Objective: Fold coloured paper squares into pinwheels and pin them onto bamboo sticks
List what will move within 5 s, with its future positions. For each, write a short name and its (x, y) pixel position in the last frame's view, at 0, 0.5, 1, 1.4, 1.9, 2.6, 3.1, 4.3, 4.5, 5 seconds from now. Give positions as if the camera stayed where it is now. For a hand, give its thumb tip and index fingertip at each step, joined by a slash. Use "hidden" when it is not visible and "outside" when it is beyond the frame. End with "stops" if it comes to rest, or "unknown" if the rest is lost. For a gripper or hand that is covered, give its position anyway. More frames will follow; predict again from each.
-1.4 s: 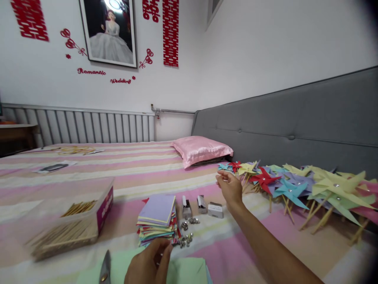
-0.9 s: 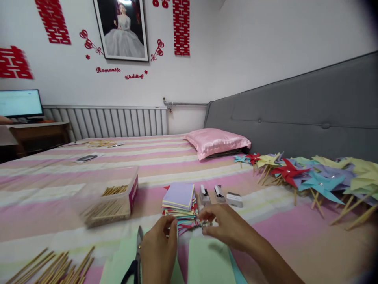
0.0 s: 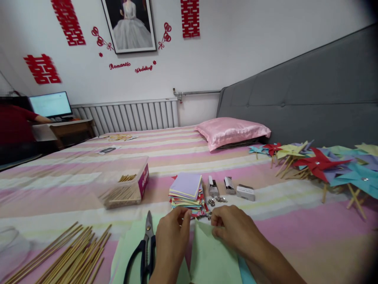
light green paper square: (214, 254) (216, 195) (210, 213) (211, 224) (207, 226) (206, 230) (204, 229) (207, 229) stops
left hand: (191, 209)/(193, 215) (184, 199)/(189, 204) (178, 193)/(205, 200) (209, 212)/(212, 203) (203, 211)/(208, 206) (207, 219)/(207, 208) (206, 218)/(206, 208) (205, 208)/(213, 208) (205, 207)/(213, 209) (209, 213)/(215, 211)
right hand: (221, 230)/(215, 230) (230, 188)/(227, 188) (226, 201)/(225, 206) (223, 207)/(222, 213) (226, 219)/(217, 226) (223, 226)/(210, 222) (222, 222)/(211, 210) (216, 219)/(220, 223) (216, 221)/(219, 223) (217, 223)/(220, 225)

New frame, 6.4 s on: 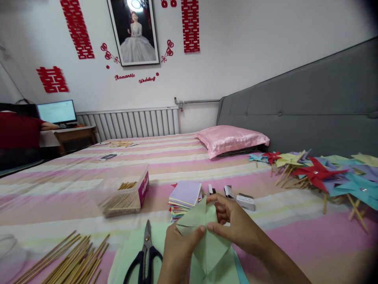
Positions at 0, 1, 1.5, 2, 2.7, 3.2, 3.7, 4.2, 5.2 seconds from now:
light green paper square: (205, 234) (190, 222) (188, 223) (188, 221) (189, 218) (190, 217) (191, 216) (191, 216) (203, 226)
left hand: (206, 224)/(205, 213) (192, 217)/(190, 216) (192, 217)/(191, 212) (192, 217)/(187, 204) (192, 213)/(188, 205) (195, 216)/(189, 210) (196, 217)/(189, 208) (193, 216)/(188, 210) (202, 218)/(205, 213)
right hand: (210, 226)/(205, 207) (213, 219)/(210, 221) (207, 237)/(196, 234) (198, 233)/(200, 235) (200, 218)/(204, 224) (201, 218)/(205, 223) (200, 218)/(204, 225) (199, 219)/(205, 219) (207, 217)/(207, 193)

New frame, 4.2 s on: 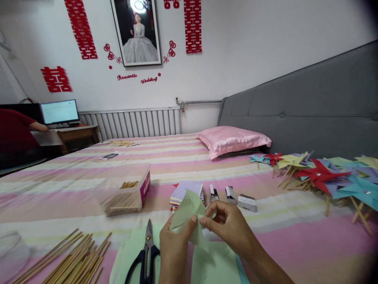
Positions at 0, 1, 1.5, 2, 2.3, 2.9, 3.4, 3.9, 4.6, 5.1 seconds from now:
light green paper square: (193, 215) (205, 226) (212, 240) (206, 232) (206, 231) (203, 227) (188, 220) (189, 218) (191, 214) (193, 213)
left hand: (196, 215)/(190, 210) (205, 217)/(208, 212) (213, 231)/(214, 229) (207, 222)/(209, 220) (208, 223)/(209, 219) (203, 221)/(205, 220) (190, 216)/(190, 211) (193, 217)/(193, 218) (193, 213)/(193, 213) (198, 214)/(196, 213)
right hand: (201, 219)/(207, 218) (210, 217)/(209, 193) (214, 232)/(206, 199) (212, 221)/(207, 195) (210, 214)/(209, 195) (219, 195)/(220, 188) (210, 249)/(199, 234) (197, 237)/(195, 235) (197, 216)/(201, 224) (198, 214)/(204, 223)

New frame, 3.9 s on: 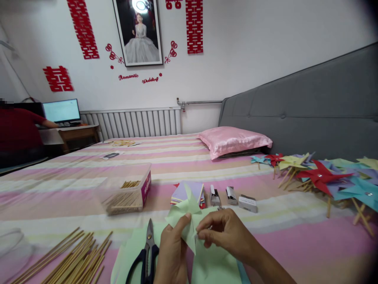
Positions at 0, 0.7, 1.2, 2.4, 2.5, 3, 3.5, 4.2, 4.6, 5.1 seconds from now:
light green paper square: (191, 218) (192, 214) (195, 213) (199, 217) (201, 218) (208, 228) (212, 234) (198, 225) (189, 218) (189, 217)
left hand: (195, 216)/(194, 218) (195, 212)/(194, 213) (199, 213)/(198, 213) (204, 214)/(205, 208) (205, 214)/(206, 206) (206, 220)/(209, 223) (214, 232)/(211, 239) (196, 219)/(200, 222) (189, 215)/(187, 221) (192, 215)/(190, 218)
right hand: (198, 236)/(196, 234) (198, 216)/(202, 224) (200, 214)/(205, 222) (205, 211)/(208, 195) (205, 213)/(209, 196) (210, 224)/(208, 202) (213, 233)/(207, 206) (214, 208)/(215, 188) (203, 251)/(194, 243) (195, 240)/(194, 241)

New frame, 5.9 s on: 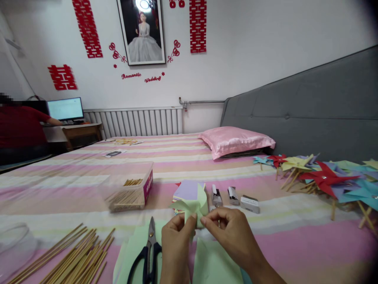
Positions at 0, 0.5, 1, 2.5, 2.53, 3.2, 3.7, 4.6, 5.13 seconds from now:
left hand: (197, 213)/(199, 221) (202, 215)/(203, 222) (196, 212)/(198, 215) (193, 213)/(194, 211) (193, 213)/(194, 211) (193, 214)/(194, 213) stops
right hand: (204, 217)/(205, 227) (204, 217)/(204, 226) (209, 209)/(207, 218) (228, 227)/(216, 222) (228, 228)/(217, 223) (225, 226)/(220, 227) (224, 219)/(220, 219) (224, 229)/(216, 227) (224, 218)/(219, 219)

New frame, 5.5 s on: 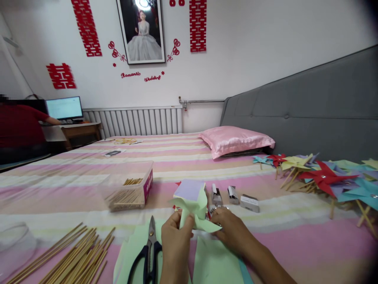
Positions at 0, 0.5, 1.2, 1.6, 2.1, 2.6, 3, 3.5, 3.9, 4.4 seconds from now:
right hand: (217, 231)/(211, 230) (227, 218)/(221, 220) (216, 225)/(213, 224) (223, 222)/(219, 225) (213, 226)/(214, 227) (226, 227)/(216, 229) (223, 221)/(215, 221) (223, 227)/(215, 227) (226, 228)/(218, 230) (218, 199)/(217, 200)

